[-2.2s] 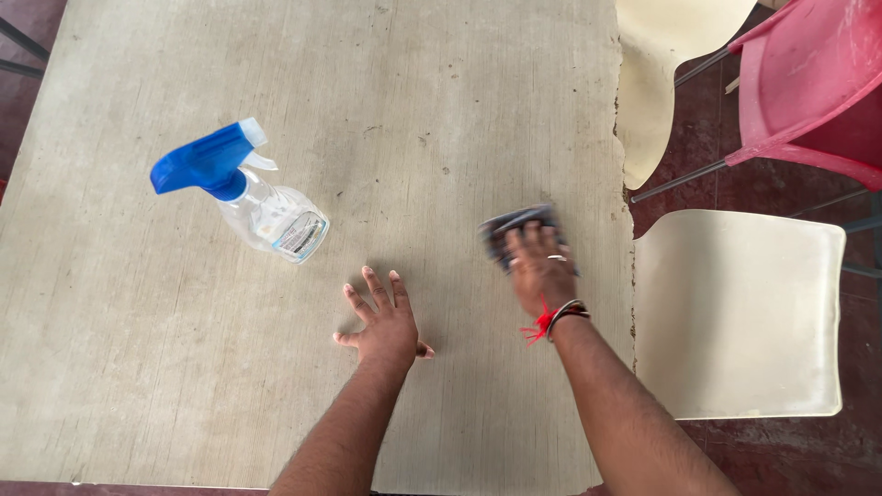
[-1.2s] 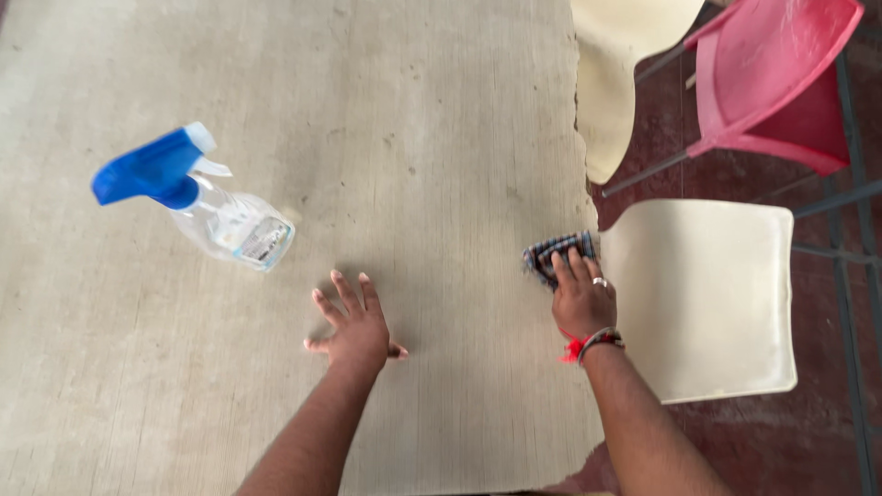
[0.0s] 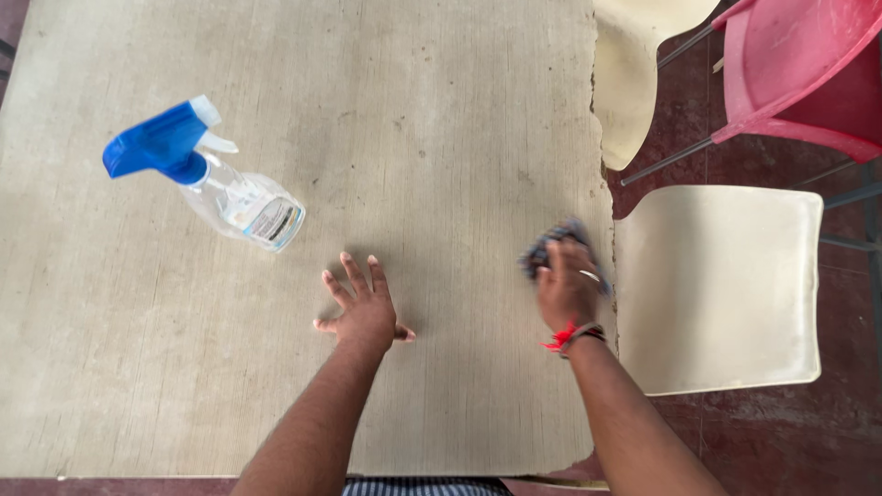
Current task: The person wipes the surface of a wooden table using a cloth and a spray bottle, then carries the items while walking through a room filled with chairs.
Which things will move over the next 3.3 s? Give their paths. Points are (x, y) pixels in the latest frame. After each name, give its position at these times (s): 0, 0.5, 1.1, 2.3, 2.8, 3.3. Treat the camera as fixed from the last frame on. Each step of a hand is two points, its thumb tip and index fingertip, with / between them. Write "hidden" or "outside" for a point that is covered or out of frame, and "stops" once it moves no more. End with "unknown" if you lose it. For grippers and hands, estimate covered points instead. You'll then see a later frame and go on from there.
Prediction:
plaid cloth: (560, 255) (531, 294) (522, 303) (482, 281) (490, 279) (479, 259)
right hand: (543, 268)/(552, 241) (521, 323)/(522, 292) (495, 387)/(511, 340) (545, 358)/(524, 321) (543, 359)/(522, 325) (434, 237)/(431, 195)

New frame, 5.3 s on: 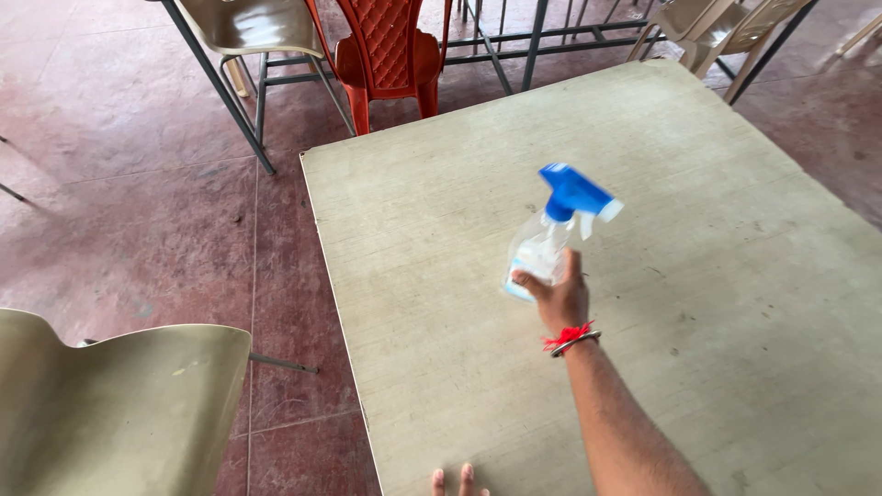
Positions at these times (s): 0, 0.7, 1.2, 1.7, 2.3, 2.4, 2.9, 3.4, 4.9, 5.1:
clear spray bottle with blue trigger: (546, 244) outside outside outside outside outside outside outside outside outside
left hand: outside/(477, 477) outside outside outside outside outside outside outside outside outside
right hand: (513, 273)/(554, 250) (452, 481)/(485, 435) outside outside outside outside outside outside (568, 449)/(598, 414) (571, 461)/(602, 420)

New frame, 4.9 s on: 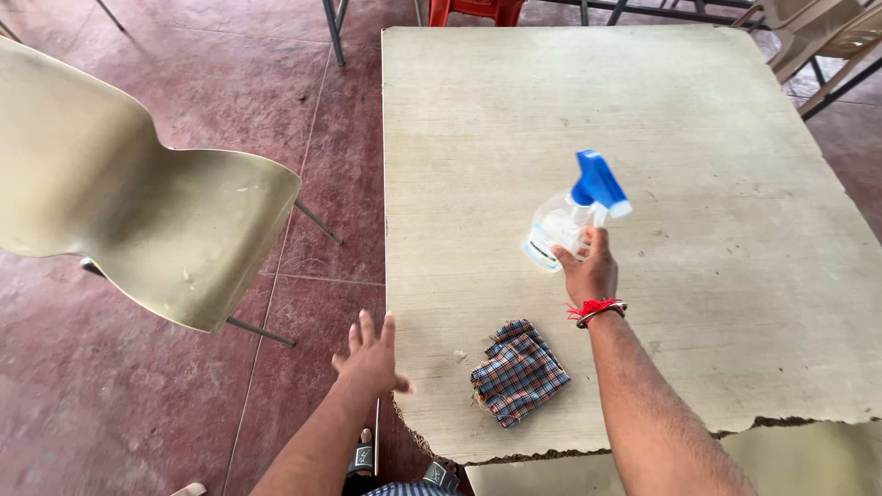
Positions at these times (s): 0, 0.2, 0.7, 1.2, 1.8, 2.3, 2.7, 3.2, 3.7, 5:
plaid cloth: (518, 373) (518, 373) (504, 376) (476, 366) (411, 313) (447, 357) (489, 378) (464, 359) (498, 398) (485, 390)
left hand: (411, 392)/(387, 311) (417, 417)/(383, 330) (409, 412)/(372, 334) (401, 411)/(374, 333) (404, 414)/(383, 339) (400, 406)/(390, 335) (394, 396)/(386, 327) (399, 404)/(388, 337) (397, 410)/(383, 340) (453, 370)/(467, 297)
right hand: (553, 249)/(583, 231) (553, 256)/(586, 234) (496, 386)/(499, 350) (466, 381)/(468, 344) (400, 324)/(402, 293) (433, 379)/(434, 343) (476, 396)/(472, 361) (445, 378)/(448, 343) (473, 413)/(483, 379) (579, 273)/(599, 281)

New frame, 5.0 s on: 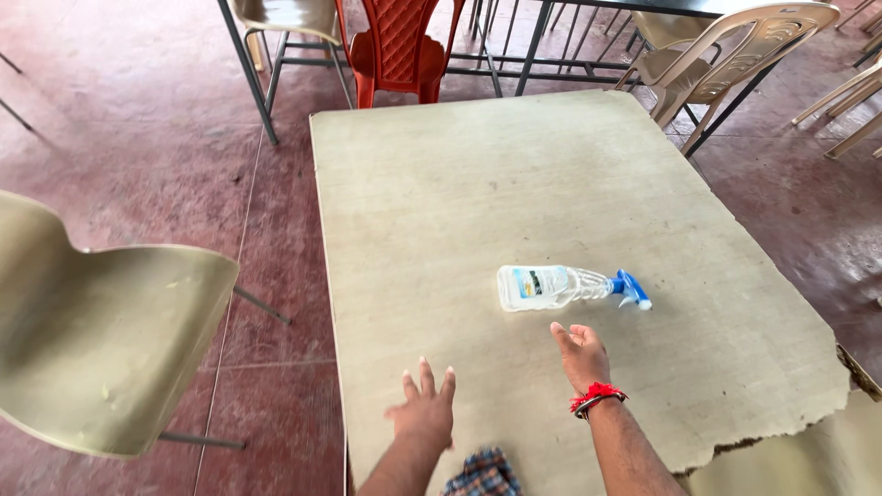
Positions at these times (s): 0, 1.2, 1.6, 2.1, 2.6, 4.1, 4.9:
clear spray bottle with blue trigger: (568, 287) (553, 246) (490, 231) (484, 239) (486, 244) (504, 264) (504, 264)
plaid cloth: (482, 477) (482, 477) (482, 477) (482, 477) (482, 477) (527, 466) (407, 416)
left hand: (449, 452)/(450, 368) (468, 391)/(456, 372) (450, 430)/(458, 377) (451, 414)/(456, 373) (459, 455)/(456, 375) outside/(352, 457) outside/(356, 448)
right hand: (555, 326)/(573, 328) (553, 249)/(570, 250) (479, 264)/(503, 234) (470, 275)/(494, 248) (472, 291)/(509, 263) outside/(517, 464) (407, 456)/(397, 423)

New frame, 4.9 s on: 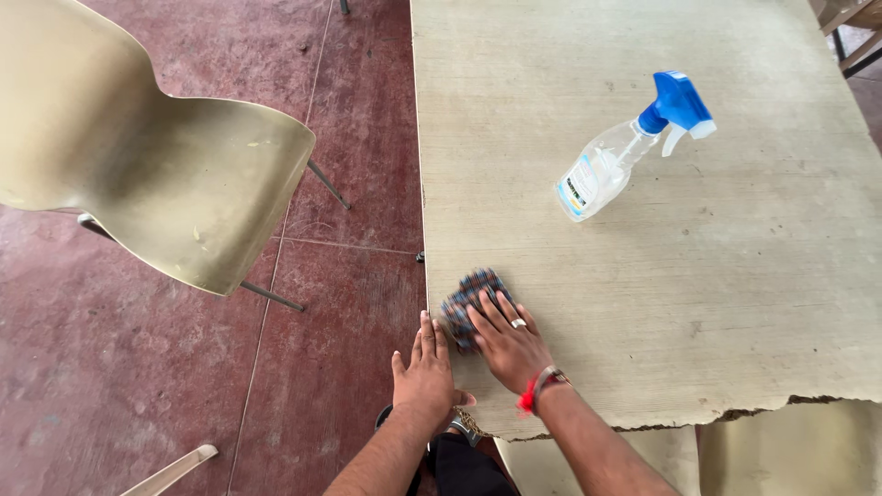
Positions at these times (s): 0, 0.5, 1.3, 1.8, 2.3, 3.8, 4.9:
plaid cloth: (475, 307) (562, 364) (628, 379) (643, 377) (619, 390) (598, 399) (540, 381)
left hand: (473, 406)/(435, 322) (478, 415)/(436, 326) (493, 443)/(463, 368) (491, 448)/(463, 367) (495, 449)/(470, 363) (489, 457)/(461, 369) (479, 463)/(466, 369)
right hand: (479, 338)/(472, 309) (556, 394)/(560, 360) (617, 408)/(619, 372) (642, 407)/(644, 372) (621, 422)/(613, 390) (604, 433)/(596, 396) (560, 403)/(542, 380)

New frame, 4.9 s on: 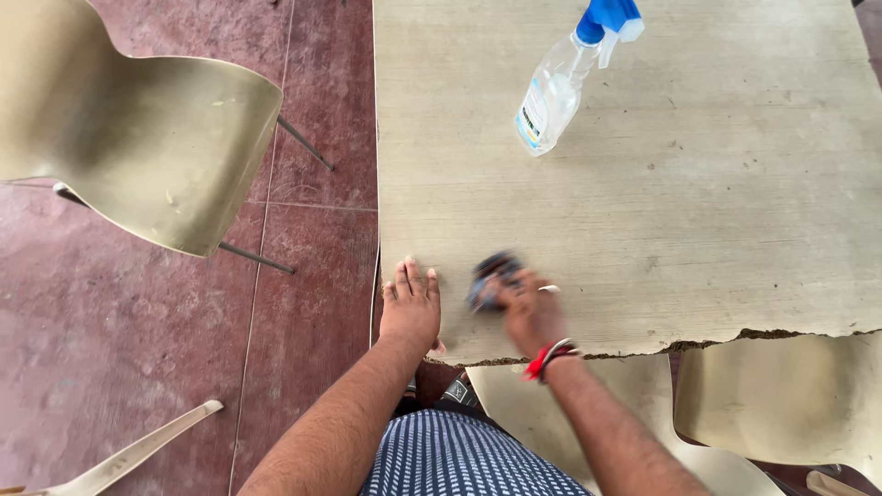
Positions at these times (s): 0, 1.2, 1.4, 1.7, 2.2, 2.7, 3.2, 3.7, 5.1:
plaid cloth: (496, 281) (588, 284) (554, 312) (602, 270) (586, 277) (554, 253) (503, 265) (514, 276) (532, 251)
left hand: (439, 351)/(428, 271) (443, 355)/(433, 270) (443, 356)/(430, 271) (445, 353)/(431, 269) (434, 334)/(436, 252) (427, 326)/(431, 246) (426, 327)/(430, 253) (425, 318)/(428, 241) (416, 306)/(427, 249)
right hand: (514, 299)/(498, 280) (575, 315)/(590, 284) (548, 335)/(545, 309) (591, 295)/(599, 273) (576, 295)/(578, 276) (552, 269)/(549, 249) (510, 279)/(504, 257) (525, 288)/(518, 276) (532, 267)/(528, 251)

